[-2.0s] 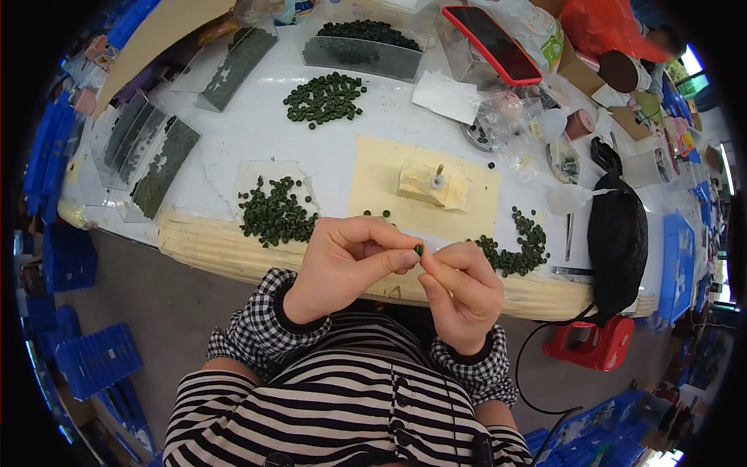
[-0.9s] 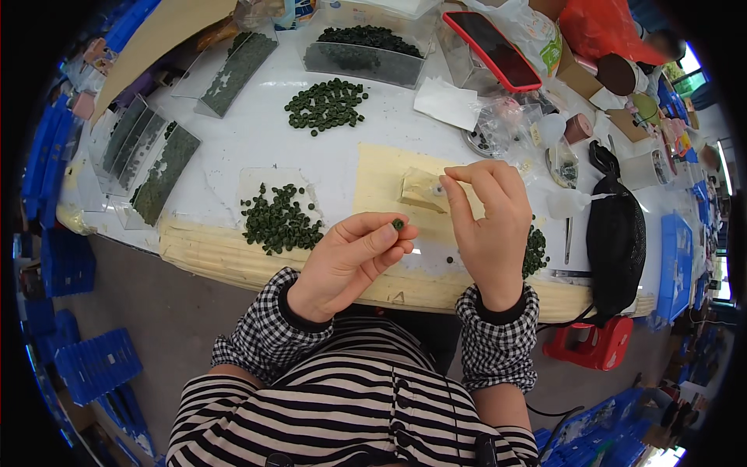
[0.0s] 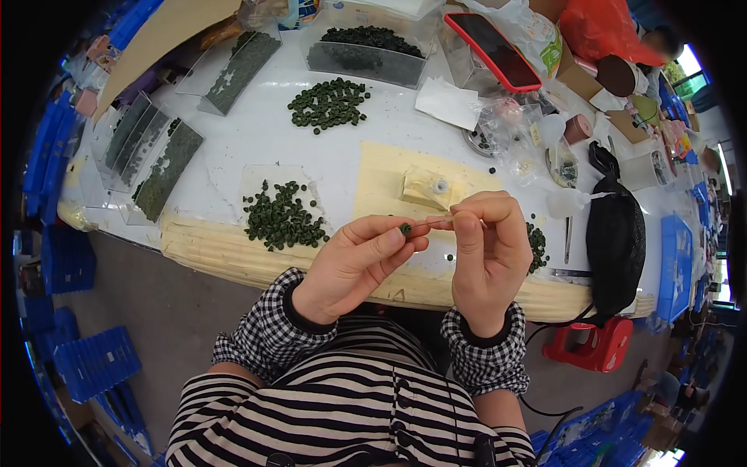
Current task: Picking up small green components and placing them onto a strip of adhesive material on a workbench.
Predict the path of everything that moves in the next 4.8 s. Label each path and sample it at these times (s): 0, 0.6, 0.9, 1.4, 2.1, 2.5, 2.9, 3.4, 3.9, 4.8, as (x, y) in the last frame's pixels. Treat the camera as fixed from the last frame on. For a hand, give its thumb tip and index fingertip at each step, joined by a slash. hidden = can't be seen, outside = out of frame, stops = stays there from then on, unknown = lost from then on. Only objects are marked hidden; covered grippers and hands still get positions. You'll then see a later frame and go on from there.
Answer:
small green button: (405, 230) (403, 226) (403, 229) (409, 235) (410, 252) (409, 258) (409, 258) (388, 241) stops
thin glue applicator needle: (437, 222) (452, 184) (444, 184) (449, 188) stops
left hand: (388, 233)/(408, 222) (393, 235)/(402, 217) (393, 241)/(402, 218) (397, 244)/(406, 226) (401, 258)/(406, 242) (402, 262)/(408, 249) (402, 263)/(407, 250) (381, 255)/(388, 233) (363, 230)/(371, 207) (357, 229)/(366, 211)
right hand: (455, 216)/(456, 213) (462, 181)/(471, 184) (450, 188)/(457, 183) (423, 252)/(425, 235) (435, 258)/(439, 239) (440, 255)/(444, 239) (442, 257)/(445, 240) (479, 286)/(469, 270) (554, 465)/outside (461, 351)/(466, 341)

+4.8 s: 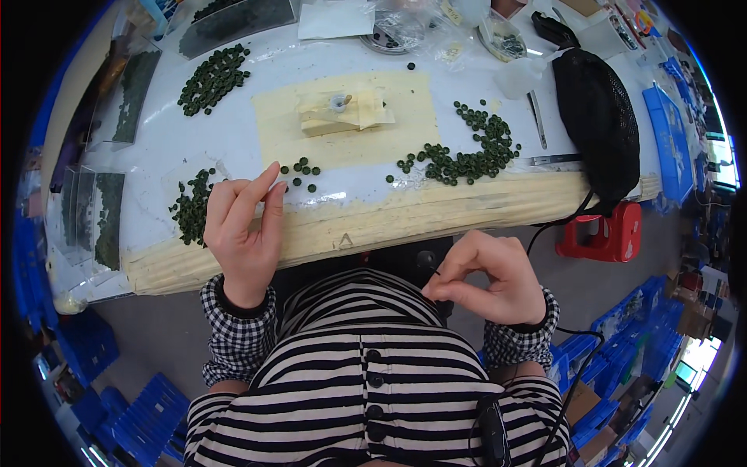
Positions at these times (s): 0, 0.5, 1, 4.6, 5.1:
black clip-on microphone: (427, 262) (389, 240) (381, 241) hidden hidden
left hand: (278, 189)/(275, 166) (362, 257)/(365, 185) (367, 253)/(356, 175) (243, 212)/(234, 188) (254, 218)/(246, 211)
right hand: (439, 289)/(440, 275) (416, 253)/(403, 245) (384, 259)/(391, 233) unknown

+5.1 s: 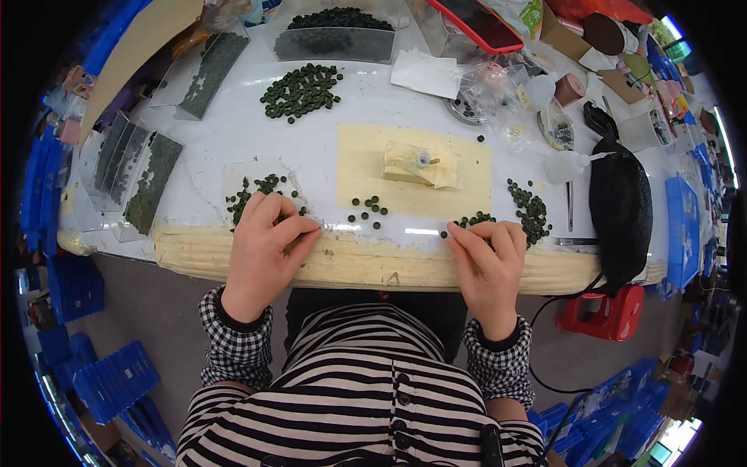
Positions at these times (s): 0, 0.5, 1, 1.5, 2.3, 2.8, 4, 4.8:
small green button cap: (320, 230) (356, 233) (401, 238) (409, 245) (406, 244) (410, 243) stops
small green button insert: (444, 235) (446, 234) (426, 242) (418, 241) (409, 244) hidden hidden hidden
left hand: (311, 233)/(307, 226) (322, 226)/(323, 214) (386, 242)/(405, 221) (396, 252)/(406, 233) (394, 249)/(403, 236) (402, 256)/(409, 233) stops
right hand: (456, 241)/(458, 230) (450, 242)/(453, 238) (425, 251)/(432, 240) (418, 252)/(425, 239) (414, 264)/(413, 245) (417, 266)/(416, 243) stops

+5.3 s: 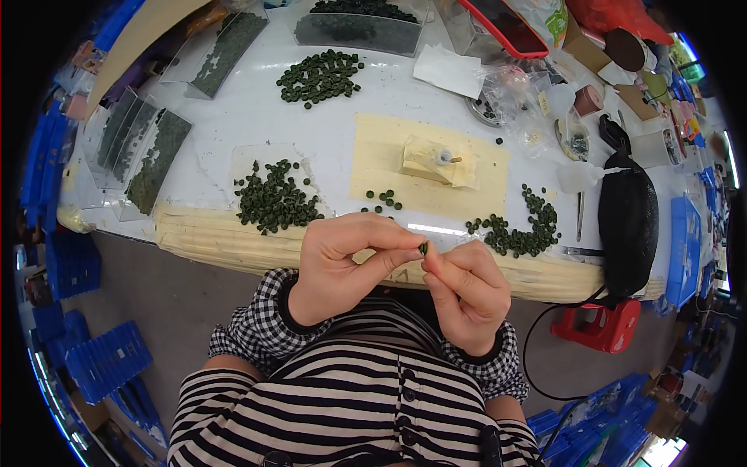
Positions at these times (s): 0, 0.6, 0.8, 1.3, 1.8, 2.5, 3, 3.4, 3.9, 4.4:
thin glue applicator needle: (454, 160) (454, 160) (454, 160) (454, 160) (454, 160) (454, 160) (454, 160) (460, 161) (438, 219) (437, 219)
small green button cap: (423, 249) (422, 248) (421, 248) (421, 246) (418, 245) (419, 236) (404, 220) (399, 216) (406, 225) (406, 225)
left hand: (405, 252)/(417, 240) (408, 253)/(416, 239) (408, 253)/(416, 238) (408, 253)/(416, 237) (403, 250)/(412, 237) (403, 244)/(413, 228) (390, 227)/(402, 213) (382, 218)/(399, 207) (390, 226)/(409, 213) (388, 224)/(409, 212)

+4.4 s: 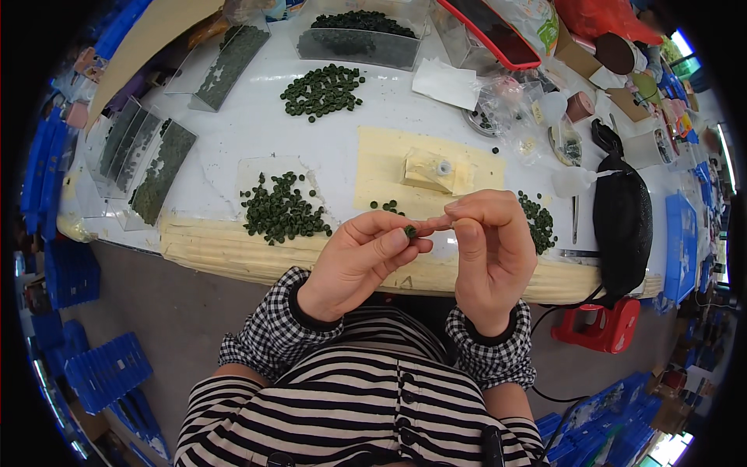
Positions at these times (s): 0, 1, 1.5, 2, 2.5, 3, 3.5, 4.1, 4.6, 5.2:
thin glue applicator needle: (440, 225) (452, 171) stops
small green button cap: (410, 232) (413, 229) (414, 233) (411, 243) (407, 251) (400, 244) (394, 219) stops
small green button cap: hidden hidden hidden hidden hidden hidden hidden (316, 197) (327, 185) (414, 242)
small green button insert: hidden hidden hidden hidden hidden hidden (467, 231) (467, 231) (467, 232) (455, 242)
left hand: (393, 233)/(412, 220) (399, 239)/(407, 221) (402, 243)/(409, 223) (406, 251)/(408, 231) (403, 255)/(404, 240) (393, 250)/(400, 236) (365, 219)/(369, 191) (309, 200)/(304, 195) (324, 195)/(323, 184) (400, 241)/(414, 230)
right hand: (457, 216)/(460, 210) (426, 250)/(428, 230) (424, 254)/(424, 233) (428, 256)/(428, 233) (436, 253)/(437, 231) (459, 300)/(449, 288) outside outside (475, 241)/(480, 234) (451, 249)/(461, 242)

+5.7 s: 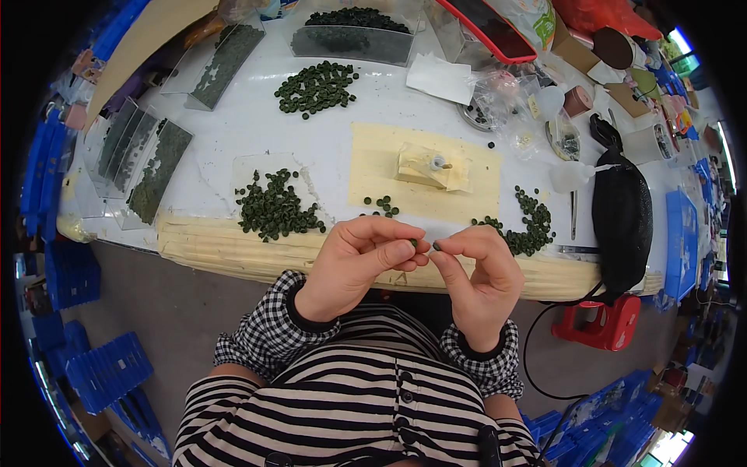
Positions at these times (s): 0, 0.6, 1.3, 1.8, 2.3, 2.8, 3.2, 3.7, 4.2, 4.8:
thin glue applicator needle: (446, 166) (446, 166) (446, 166) (446, 166) (446, 166) (446, 166) (446, 166) (446, 166) (446, 166) (439, 215)
small green button cap: (413, 243) (418, 245) (423, 239) (423, 238) (425, 240) (423, 245) (422, 244) (423, 239) (405, 215) (408, 223)
left hand: (400, 246)/(417, 229) (406, 251)/(413, 238) (411, 249)/(419, 229) (410, 248)/(421, 232) (410, 250)/(418, 232) (407, 252)/(416, 238) (406, 249)/(416, 238) (407, 244)/(418, 231) (390, 220)/(399, 209) (392, 225)/(409, 215)
right hand: (435, 254)/(443, 242) (430, 252)/(435, 241) (430, 255)/(434, 237) (430, 259)/(430, 239) (430, 262)/(432, 239) (426, 266)/(427, 244) (424, 266)/(425, 245) (428, 261)/(428, 237) (455, 180)/(463, 162) (455, 212)/(457, 200)

